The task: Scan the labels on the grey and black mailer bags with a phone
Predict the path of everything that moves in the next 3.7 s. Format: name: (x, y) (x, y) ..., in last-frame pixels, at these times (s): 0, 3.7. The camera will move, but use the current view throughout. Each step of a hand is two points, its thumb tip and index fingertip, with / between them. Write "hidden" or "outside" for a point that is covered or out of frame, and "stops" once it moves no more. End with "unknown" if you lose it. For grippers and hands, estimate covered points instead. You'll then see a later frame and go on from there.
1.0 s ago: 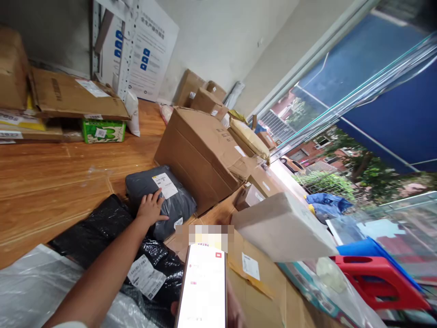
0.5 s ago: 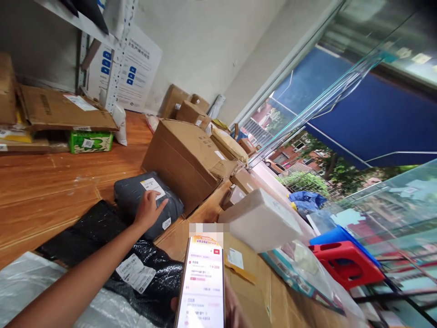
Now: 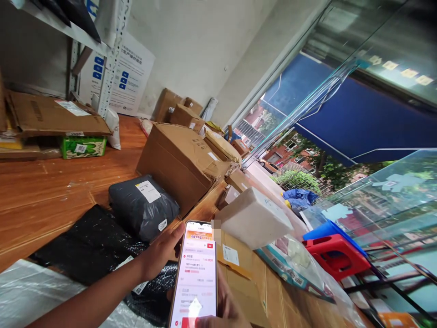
left hand: (186, 223)/(189, 249) (143, 230)/(138, 245)
right hand: outside/(195, 255) (170, 204)/(171, 208)

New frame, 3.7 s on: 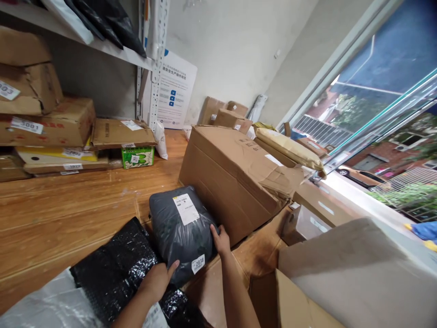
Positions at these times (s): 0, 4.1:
grey mailer bag: (181, 231) outside
glossy black mailer bag: (126, 272) outside

